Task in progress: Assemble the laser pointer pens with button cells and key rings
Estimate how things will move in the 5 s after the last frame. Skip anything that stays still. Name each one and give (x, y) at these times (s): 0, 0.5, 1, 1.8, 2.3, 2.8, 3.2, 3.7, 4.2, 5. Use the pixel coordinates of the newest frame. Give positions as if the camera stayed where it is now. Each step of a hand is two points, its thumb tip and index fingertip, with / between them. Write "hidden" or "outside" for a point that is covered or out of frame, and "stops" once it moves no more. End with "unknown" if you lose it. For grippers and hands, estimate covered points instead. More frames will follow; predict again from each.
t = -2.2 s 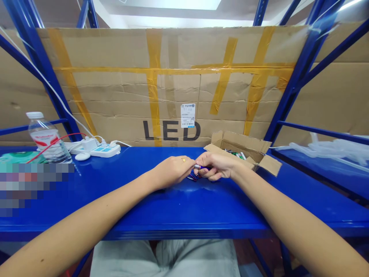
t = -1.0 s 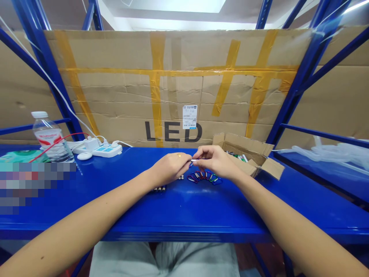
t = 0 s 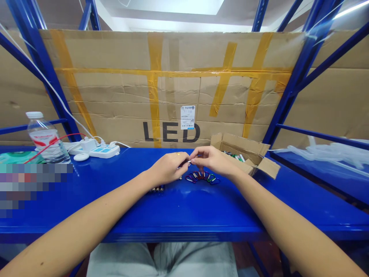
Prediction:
blue laser pointer pen: (190, 162) (190, 160) (192, 163) (170, 152) (176, 154) (183, 157) (180, 159) (181, 160) (183, 161) (183, 158)
carabiner key ring: hidden hidden hidden hidden (193, 167) (189, 160) (189, 160) (188, 162) (188, 159) (187, 157)
left hand: (187, 163)/(189, 164) (188, 163)/(189, 161) (190, 161)/(188, 158) (173, 141)/(173, 142) (180, 146)/(180, 148) (186, 156)/(185, 158) (186, 158)/(184, 161) (183, 160)/(184, 158) (186, 163)/(186, 162) (184, 160)/(183, 159)
right hand: (190, 162)/(192, 161) (189, 160)/(192, 161) (188, 158)/(191, 159) (190, 178)/(191, 183) (191, 163)/(191, 166) (187, 155)/(193, 159) (187, 157)/(194, 159) (192, 158)/(191, 162) (190, 158)/(190, 162) (189, 159)/(188, 163)

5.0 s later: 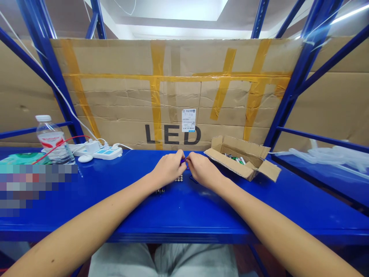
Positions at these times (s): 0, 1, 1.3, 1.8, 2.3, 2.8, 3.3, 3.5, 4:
blue laser pointer pen: (183, 160) (183, 155) (185, 158) (188, 157) (191, 154) stops
left hand: (184, 162)/(184, 161) (186, 155)/(184, 156) (183, 149)/(187, 152) (161, 134)/(179, 142) (163, 135)/(179, 143) stops
right hand: (189, 161)/(188, 165) (191, 160)/(189, 161) (188, 161)/(190, 166) (191, 158)/(192, 162) (194, 155)/(194, 161) stops

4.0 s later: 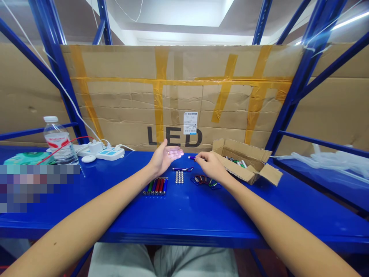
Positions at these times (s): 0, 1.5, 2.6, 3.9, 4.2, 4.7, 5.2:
blue laser pointer pen: (193, 158) (199, 156) (198, 158) (181, 155) (182, 161) (181, 167) (182, 168)
left hand: (166, 138)/(180, 147) (168, 139)/(180, 149) (168, 140)/(180, 149) (177, 156)/(180, 157) (178, 161)/(180, 162) (176, 165)/(178, 167) (178, 169)/(179, 168)
right hand: (196, 158)/(197, 164) (199, 157)/(199, 161) (198, 159)/(197, 163) (190, 158)/(187, 156) (192, 161)/(188, 162) (190, 164)/(188, 166) (190, 166)/(187, 168)

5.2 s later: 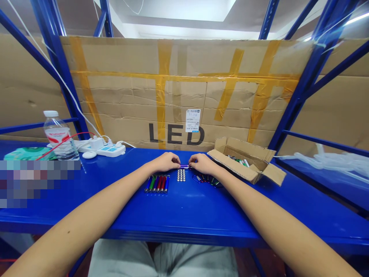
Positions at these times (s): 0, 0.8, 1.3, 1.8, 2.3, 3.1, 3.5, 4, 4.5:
blue laser pointer pen: (167, 184) (167, 184) (167, 184) (167, 186) (181, 179) (204, 169) (200, 168) (200, 164) (195, 170)
left hand: (180, 167)/(181, 166) (180, 166)/(180, 166) (179, 164)/(179, 165) (168, 174)/(169, 176) (170, 172)/(169, 173) (179, 178)/(180, 179) (177, 180)/(178, 180) (174, 175)/(177, 176) (172, 177)/(173, 181)
right hand: (192, 164)/(189, 166) (194, 163)/(191, 165) (193, 161)/(192, 164) (173, 183)/(165, 186) (176, 196)/(175, 201) (209, 177)/(207, 171) (206, 176)/(204, 170) (204, 171)/(199, 159) (196, 176)/(195, 175)

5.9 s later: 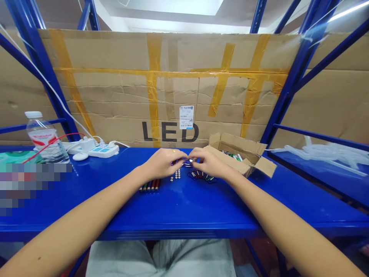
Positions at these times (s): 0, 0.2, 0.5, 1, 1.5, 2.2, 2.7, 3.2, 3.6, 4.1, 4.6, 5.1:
silver button cell: (172, 178) (172, 178) (172, 178) (172, 178) (171, 178) (171, 177) (179, 168) (187, 158) hidden hidden hidden hidden
silver button cell: (171, 180) (171, 180) (171, 180) (171, 180) (171, 180) (171, 180) (171, 180) (171, 180) (173, 180) (179, 170) (185, 161) hidden
left hand: (183, 161)/(189, 161) (184, 164)/(190, 163) (184, 166)/(190, 165) (179, 160)/(183, 162) (169, 177)/(173, 179) (168, 178)/(168, 179) (180, 158)/(182, 159) (185, 161)/(189, 160) (173, 178)/(172, 179) (171, 183)/(171, 183) (185, 160)/(186, 160) (185, 163)/(188, 165)
right hand: (194, 163)/(186, 161) (194, 163)/(187, 163) (193, 165)/(189, 166) (192, 162)/(187, 161) (191, 164)/(188, 163) (191, 165)/(185, 165) (190, 166)/(188, 166) (190, 164)/(187, 164) (190, 163)/(187, 164) (190, 165)/(187, 165) (187, 169)/(188, 170) (187, 168)/(188, 168)

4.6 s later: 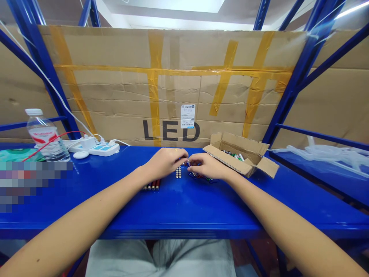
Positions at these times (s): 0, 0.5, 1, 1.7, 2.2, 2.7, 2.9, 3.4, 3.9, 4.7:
left hand: (186, 159)/(187, 160) (186, 163)/(190, 164) (167, 164)/(166, 167) (164, 168)/(165, 171) (182, 163)/(184, 163) (183, 161)/(184, 162) stops
right hand: (188, 169)/(190, 170) (188, 167)/(189, 168) (189, 169)/(187, 168) (190, 168)/(187, 168) (191, 165)/(186, 166) (191, 161)/(190, 160) (189, 160)/(190, 161) (189, 162)/(192, 161) (188, 161)/(189, 162) (190, 159)/(188, 161)

